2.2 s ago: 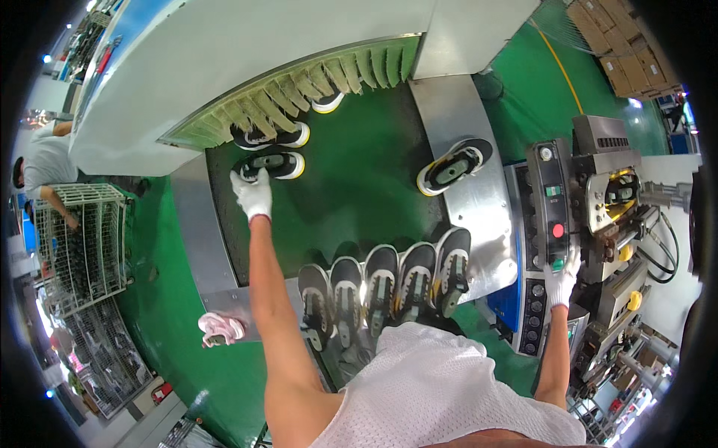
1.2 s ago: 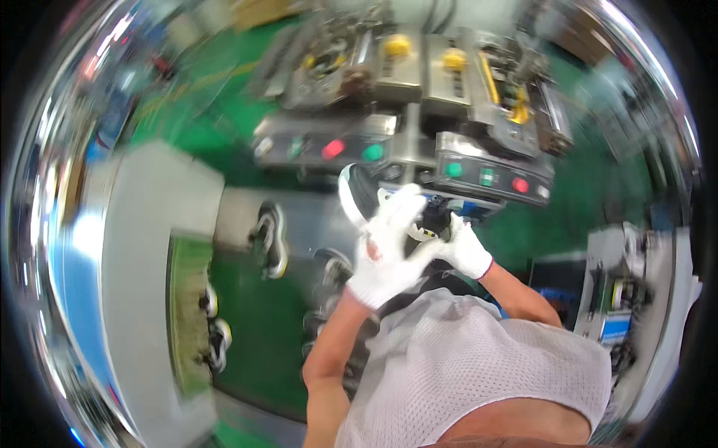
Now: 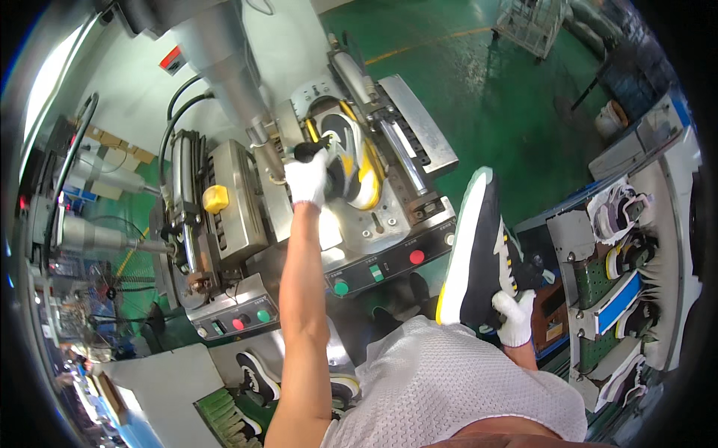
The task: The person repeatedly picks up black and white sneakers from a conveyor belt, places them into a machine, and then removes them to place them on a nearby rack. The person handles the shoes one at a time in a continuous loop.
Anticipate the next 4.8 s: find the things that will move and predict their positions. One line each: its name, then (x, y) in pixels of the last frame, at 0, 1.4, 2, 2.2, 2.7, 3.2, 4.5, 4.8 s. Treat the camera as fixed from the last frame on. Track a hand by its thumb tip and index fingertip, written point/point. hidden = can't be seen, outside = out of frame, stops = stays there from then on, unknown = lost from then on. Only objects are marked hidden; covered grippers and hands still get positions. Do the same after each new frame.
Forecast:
black and white sneaker: (482, 253) (350, 129) stops
black and white sneaker: (347, 159) (322, 360) (331, 358) (347, 367) (556, 356) (604, 348) hidden hidden
black and white sneaker: (308, 398) (308, 398) (317, 388) (322, 380) (533, 334) (608, 294) hidden hidden
black and white sneaker: outside outside outside outside hidden hidden outside (293, 446)
left hand: (325, 151)/(317, 152) (341, 368)/(328, 373) (330, 379)/(322, 382) (332, 380)/(323, 377) (503, 336)/(512, 309) (597, 293)/(603, 268) (257, 441)/(256, 442) outside
right hand: (496, 298)/(508, 266) (369, 278)/(339, 260) (342, 365)/(343, 349) (355, 375)/(358, 358) (541, 373)/(550, 368) (602, 350)/(612, 358) (481, 310)/(489, 296) (493, 314)/(505, 296)

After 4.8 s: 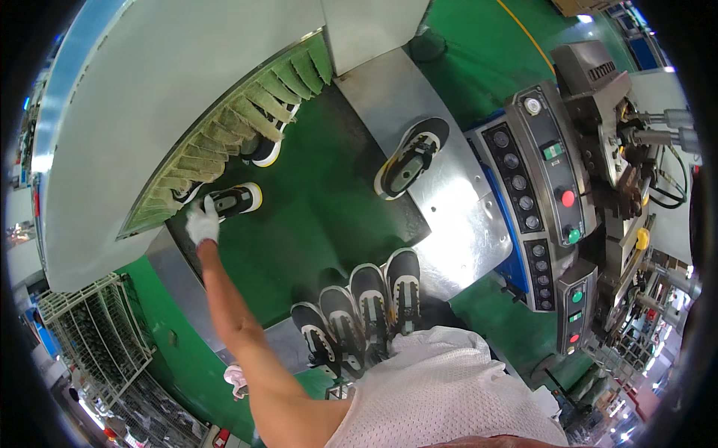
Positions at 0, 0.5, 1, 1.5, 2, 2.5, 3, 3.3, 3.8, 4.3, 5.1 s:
black and white sneaker: (230, 202) (305, 241) (553, 293) (594, 283) (590, 278) (611, 135) (583, 122) (585, 124) (612, 143) (612, 143) hidden
black and white sneaker: hidden hidden (669, 217) (613, 138) (606, 131) (517, 215) (432, 271) (423, 267) (433, 269) (437, 267) (496, 434)
black and white sneaker: (404, 289) (404, 289) (404, 289) (404, 289) (404, 289) (404, 289) (404, 289) (404, 289) (403, 284) (402, 280) (515, 406)
left hand: (204, 191)/(195, 194) (277, 240)/(275, 237) (595, 265)/(624, 242) (589, 138)/(579, 104) (609, 117)/(598, 92) (483, 218)/(461, 205) (428, 283)/(404, 287) (427, 281)/(397, 281) (413, 301)/(386, 291) (396, 288)/(384, 277) (517, 399)/(529, 395)
right hand: (488, 373)/(495, 374) (442, 296)/(451, 258) (556, 319)/(560, 282) (589, 323)/(593, 298) (589, 314)/(594, 296) (617, 133)/(612, 130) (583, 114)/(584, 118) (583, 107)/(585, 114) (522, 228)/(541, 198) (439, 275)/(448, 259) (487, 440)/(486, 439)

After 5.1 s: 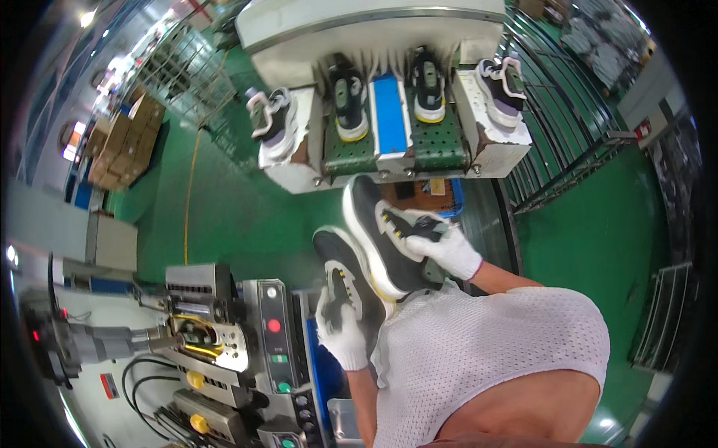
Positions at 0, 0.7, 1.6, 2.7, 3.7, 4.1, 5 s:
black and white sneaker: (387, 237) (437, 145) (437, 142) (433, 137) (429, 134) (419, 121) (419, 121)
black and white sneaker: (348, 282) (339, 177) (341, 160) (342, 150) stops
left hand: (344, 308)/(323, 294) (342, 194)/(328, 174) (349, 174)/(329, 152) (345, 153)/(335, 134) (350, 142)/(319, 121) (369, 196)/(327, 168) (356, 215)/(318, 208)
right hand: (407, 245)/(405, 218) (426, 169)/(449, 142) (426, 155)/(462, 128) (423, 140)/(444, 127) (421, 127)/(447, 111) (408, 177)/(426, 142) (332, 231)/(312, 205)

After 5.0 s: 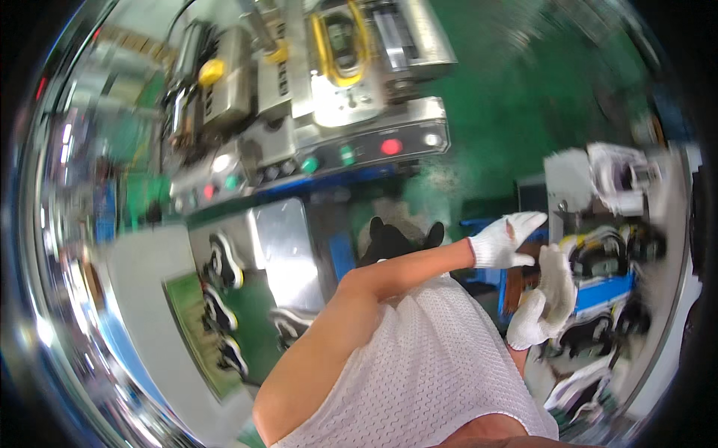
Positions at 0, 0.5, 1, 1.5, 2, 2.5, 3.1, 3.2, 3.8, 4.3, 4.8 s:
black and white sneaker: hidden hidden hidden (178, 109) (178, 109) (195, 107) (165, 147) (166, 170) (289, 296) (294, 304) (285, 303)
black and white sneaker: hidden (211, 309) (218, 306) (230, 312) (242, 180) (240, 139) (218, 124) (199, 126) (224, 94) (210, 106) (298, 16)
black and white sneaker: hidden (301, 324) (301, 324) (301, 324) (301, 324) (301, 324) (301, 324) (301, 324) (301, 324) (301, 324) (287, 327)
left hand: (526, 261)/(537, 216) (233, 313)/(231, 314) (224, 309)/(221, 317) (231, 322)/(229, 311) (193, 224)/(184, 213) (202, 118)/(187, 123) (166, 161)/(158, 162) (173, 189)/(163, 194) (299, 304)/(295, 324) (306, 301)/(305, 321) (305, 332)/(294, 342)
right hand: (534, 290)/(562, 267) (395, 232)/(400, 220) (419, 232)/(431, 225) (245, 280)/(251, 293) (273, 183)/(266, 161) (275, 170)/(266, 135) (240, 132)/(242, 116) (215, 120)/(217, 112) (209, 96)/(219, 81) (189, 111)/(194, 97) (286, 244)/(262, 220)

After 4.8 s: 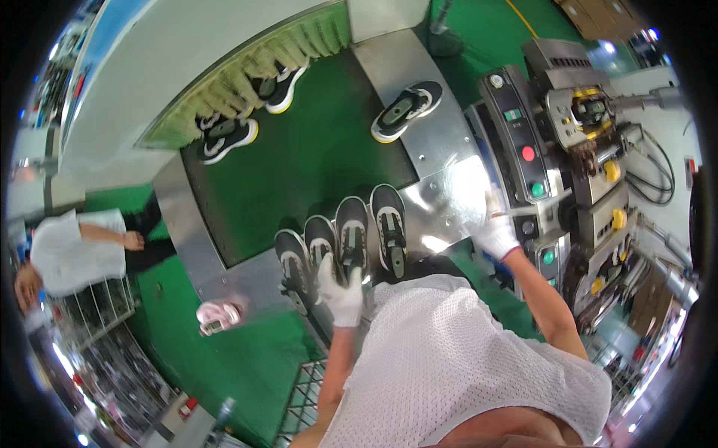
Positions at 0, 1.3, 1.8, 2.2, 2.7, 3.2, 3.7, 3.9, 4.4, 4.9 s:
black and white sneaker: (609, 267) (609, 267) (609, 267) (609, 267) (609, 267) (609, 267) (609, 267) (609, 267) (609, 267) (600, 247)
black and white sneaker: (389, 230) (507, 386) (510, 322) (480, 217) (474, 206) stops
black and white sneaker: (352, 237) (509, 310) (492, 277) (458, 184) (456, 176) stops
black and white sneaker: (228, 139) (228, 139) (228, 139) (228, 139) (228, 139) (230, 148) (352, 186) (486, 201) (568, 348) (554, 357)
left hand: (361, 268)/(333, 254) (506, 315)/(513, 308) (492, 270)/(492, 257) (452, 203)/(451, 177) (382, 184)/(376, 173) (208, 155)/(202, 156) (340, 177)/(334, 173) (486, 219)/(492, 205) (605, 281)/(613, 265) (612, 248)/(610, 236)
right hand: (464, 219)/(486, 185) (496, 382)/(494, 373) (502, 324)/(503, 317) (471, 218)/(482, 221) (488, 261)/(502, 253) (480, 291)/(494, 289) (376, 218)/(386, 185) (459, 233)/(477, 211) (547, 356)/(549, 348) (524, 371)/(524, 365)

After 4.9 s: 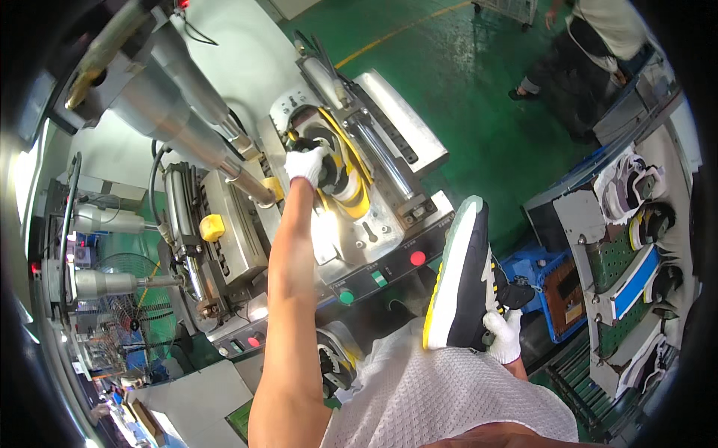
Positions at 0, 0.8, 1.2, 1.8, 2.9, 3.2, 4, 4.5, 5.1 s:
black and white sneaker: (331, 166) (319, 368) (347, 413) (351, 410) (413, 380) (590, 350) hidden hidden hidden
black and white sneaker: (380, 435) (380, 435) (380, 435) (380, 435) (356, 403) (540, 327) hidden hidden hidden
black and white sneaker: (466, 278) (350, 147) (345, 127) hidden hidden hidden hidden hidden hidden
left hand: (323, 146)/(314, 150) (307, 397)/(302, 387) (352, 426)/(348, 432) (379, 423)/(367, 427) (353, 402)/(360, 378) (525, 336)/(528, 312) (605, 299)/(616, 268) (292, 441)/(294, 441) (302, 430)/(303, 435)
right hand: (486, 318)/(488, 300) (330, 137)/(353, 127) (330, 142)/(344, 122) (375, 296)/(343, 281) (432, 402)/(440, 376) (571, 379)/(586, 358) (628, 322)/(646, 322) (462, 318)/(467, 299) (436, 335)/(442, 313)

